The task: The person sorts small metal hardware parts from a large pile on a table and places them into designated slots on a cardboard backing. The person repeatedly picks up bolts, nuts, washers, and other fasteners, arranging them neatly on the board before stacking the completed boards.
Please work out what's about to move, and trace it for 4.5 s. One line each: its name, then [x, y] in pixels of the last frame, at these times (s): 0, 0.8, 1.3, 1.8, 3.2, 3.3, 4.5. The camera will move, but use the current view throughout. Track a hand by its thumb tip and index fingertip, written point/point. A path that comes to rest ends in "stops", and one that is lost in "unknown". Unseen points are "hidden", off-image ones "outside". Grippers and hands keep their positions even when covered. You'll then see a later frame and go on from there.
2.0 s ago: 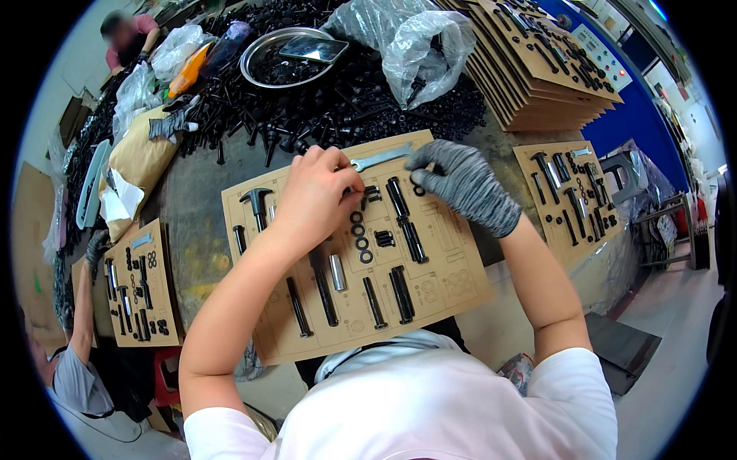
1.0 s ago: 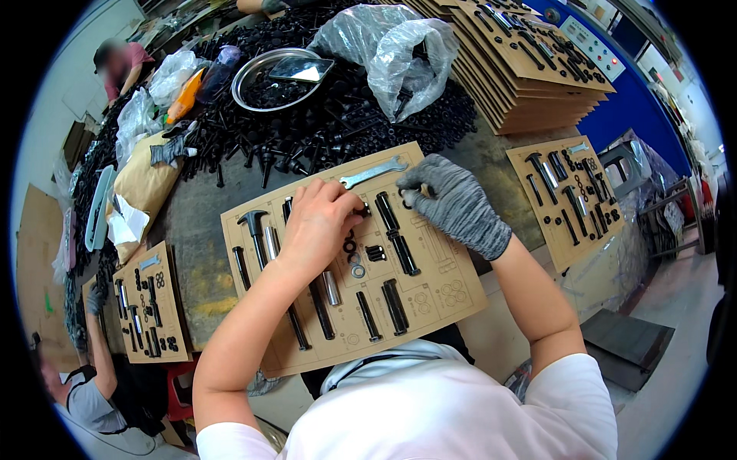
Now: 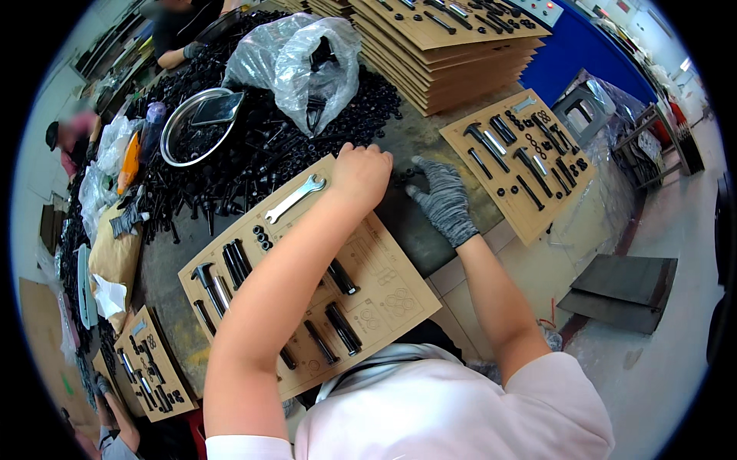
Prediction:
handful of black nuts: hidden hidden [373, 308] [389, 307] [399, 302] stops
left hand: [372, 179]/[379, 167] [382, 174]/[383, 163] [377, 318]/[370, 304] [387, 316]/[386, 297] [400, 186]/[403, 177] [398, 184]/[401, 175] [238, 360]/[220, 342]
right hand: [410, 190]/[415, 163] [411, 183]/[410, 172] [410, 293]/[406, 276] [420, 303]/[402, 283] [380, 143]/[381, 133] [381, 144]/[382, 135] [393, 163]/[389, 148]

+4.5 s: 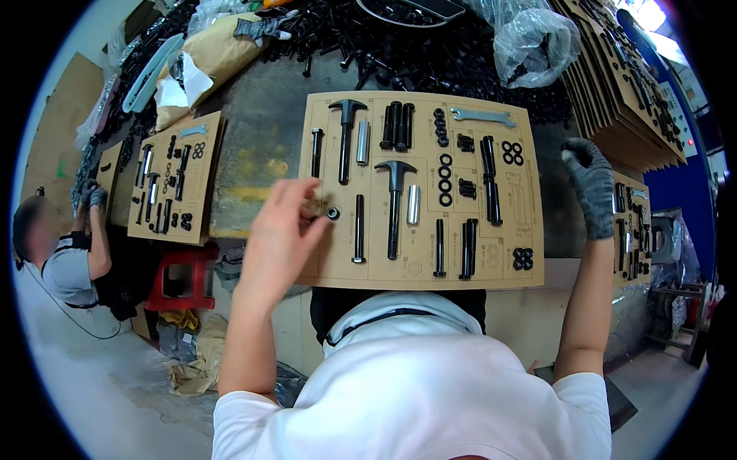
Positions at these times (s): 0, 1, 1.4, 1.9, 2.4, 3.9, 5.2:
left hand: [320, 220]/[317, 188] [314, 221]/[312, 208] [361, 262]/[363, 245] [408, 278]/[413, 261] [343, 235]/[341, 218] [307, 203]/[309, 194] [357, 63]/[357, 51]
right hand: [561, 156]/[563, 144] [505, 230]/[503, 208] [530, 129]/[535, 118] [527, 128]/[535, 116] [526, 127]/[535, 116] [493, 275]/[494, 251] [424, 85]/[417, 75]

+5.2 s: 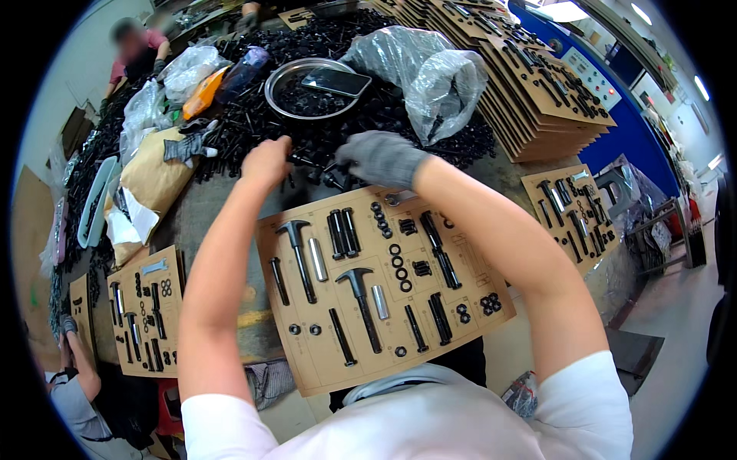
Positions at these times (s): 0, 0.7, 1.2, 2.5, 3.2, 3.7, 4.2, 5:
cardboard hardware board: [382, 279] [382, 279] [382, 279] [382, 279] [388, 275] [387, 275] [393, 278] [504, 290]
black knob-headed bolt: [299, 160] [333, 173] [458, 256] [463, 253] stops
black knob-headed bolt: [334, 175] [392, 119] [476, 254] [479, 264] stops
left hand: [286, 165]/[283, 151] [344, 176]/[334, 168] [455, 241]/[449, 229] [386, 380]/[399, 374] [382, 375]/[398, 368] [376, 369]/[396, 361] [367, 370]/[386, 362] [433, 337]/[431, 326]
right hand: [354, 174]/[345, 166] [399, 148]/[400, 123] [486, 278]/[488, 265] [438, 173]/[428, 162] [429, 192]/[418, 177] [392, 170]/[382, 164] [386, 178]/[370, 174] [577, 238]/[569, 223]

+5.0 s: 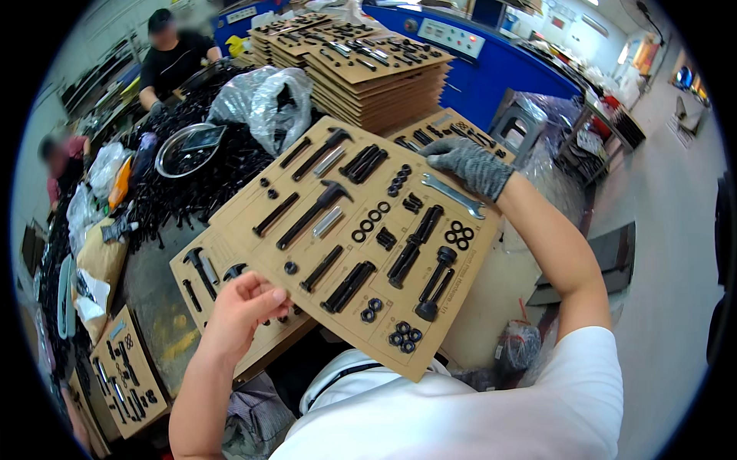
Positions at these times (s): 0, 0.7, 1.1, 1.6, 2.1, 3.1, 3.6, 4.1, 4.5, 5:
cardboard hardware board: [357, 236] [452, 177] [454, 166] [452, 165] [451, 162] [424, 148] stops
bunch of black bolts: hidden hidden hidden hidden hidden hidden hidden hidden [166, 240] [157, 261]
left hand: [281, 288]/[285, 282] [397, 140]/[404, 139] [419, 113]/[419, 120] [421, 115]/[421, 120] [424, 122]/[423, 125] [166, 226]/[147, 199] [169, 174]/[157, 163] [166, 210]/[160, 197] [166, 249]/[159, 235] [163, 262]/[156, 260]
right hand: [428, 163]/[418, 155] [523, 194]/[518, 192] [505, 195]/[503, 192] [494, 192]/[493, 189] [498, 203]/[498, 199] [191, 215]/[187, 214] [200, 208]/[196, 208] [194, 195]/[189, 196] [187, 215]/[179, 211] [199, 225]/[194, 220]

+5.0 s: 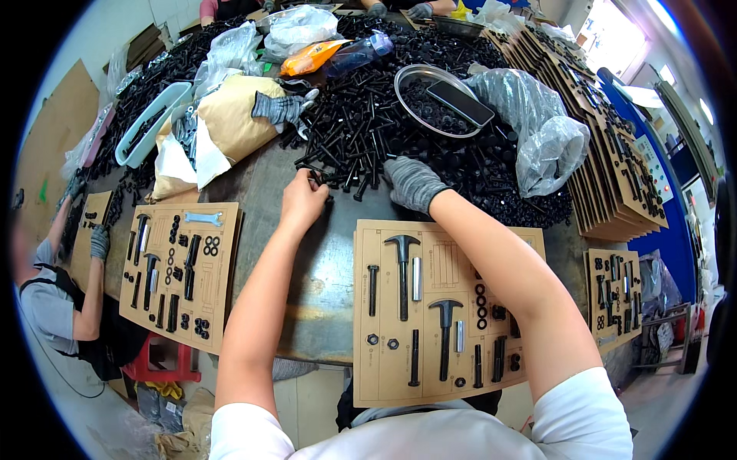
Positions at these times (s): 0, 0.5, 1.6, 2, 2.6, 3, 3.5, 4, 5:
bunch of black bolts: [316, 179] [316, 171] [326, 234] [450, 254] [450, 266] [454, 263] [469, 261] stops
black bolt: hidden hidden [433, 192] [458, 245] [460, 266] [466, 265] [480, 261] stops
black knob-headed bolt: hidden hidden hidden hidden hidden hidden hidden [435, 192] [555, 319]
black knob-headed bolt: hidden hidden hidden hidden hidden hidden hidden [457, 205] [559, 331]
left hand: [323, 187]/[314, 177] [324, 189]/[324, 180] [319, 251]/[322, 242] [437, 288]/[443, 281] [435, 287]/[447, 226] [439, 286]/[456, 206] [445, 256]/[444, 196] [426, 180]/[415, 168] [524, 274]/[518, 261]
right hand: [397, 185]/[392, 173] [395, 181]/[390, 177] [429, 176]/[436, 170] [449, 213]/[455, 206] [461, 243]/[450, 234] [462, 261]/[452, 234] [465, 247]/[455, 215] [455, 192]/[458, 178] [550, 343]/[550, 331]

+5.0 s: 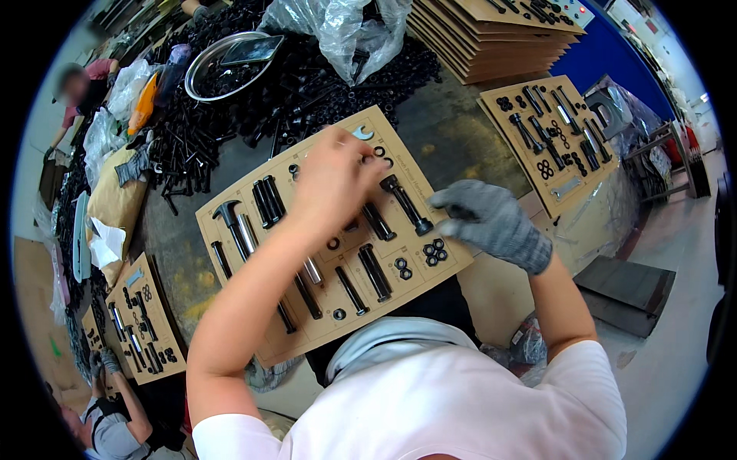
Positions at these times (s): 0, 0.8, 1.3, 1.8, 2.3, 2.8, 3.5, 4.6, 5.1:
cardboard hardware board: [332, 236] [338, 229] [332, 236] [389, 207] [411, 193] [385, 179] [328, 209] stops
bunch of black bolts: hidden hidden hidden hidden hidden hidden [142, 223] [140, 252] [157, 262]
black bolt: hidden hidden hidden hidden hidden hidden hidden [143, 206] [168, 253]
left hand: [366, 166]/[354, 156] [243, 162]/[249, 163] [257, 137]/[265, 136] [321, 118]/[331, 112] [339, 109]/[354, 105] [309, 135]/[319, 127] [146, 235]/[142, 225] [146, 261]/[144, 255] [167, 284]/[167, 277]
right hand: [446, 228]/[446, 213] [413, 298]/[405, 302] [442, 309]/[434, 299] [498, 273]/[496, 274] [517, 245]/[519, 251] [505, 230]/[502, 236] [139, 213]/[133, 206] [144, 204]/[144, 202] [155, 245]/[161, 236]

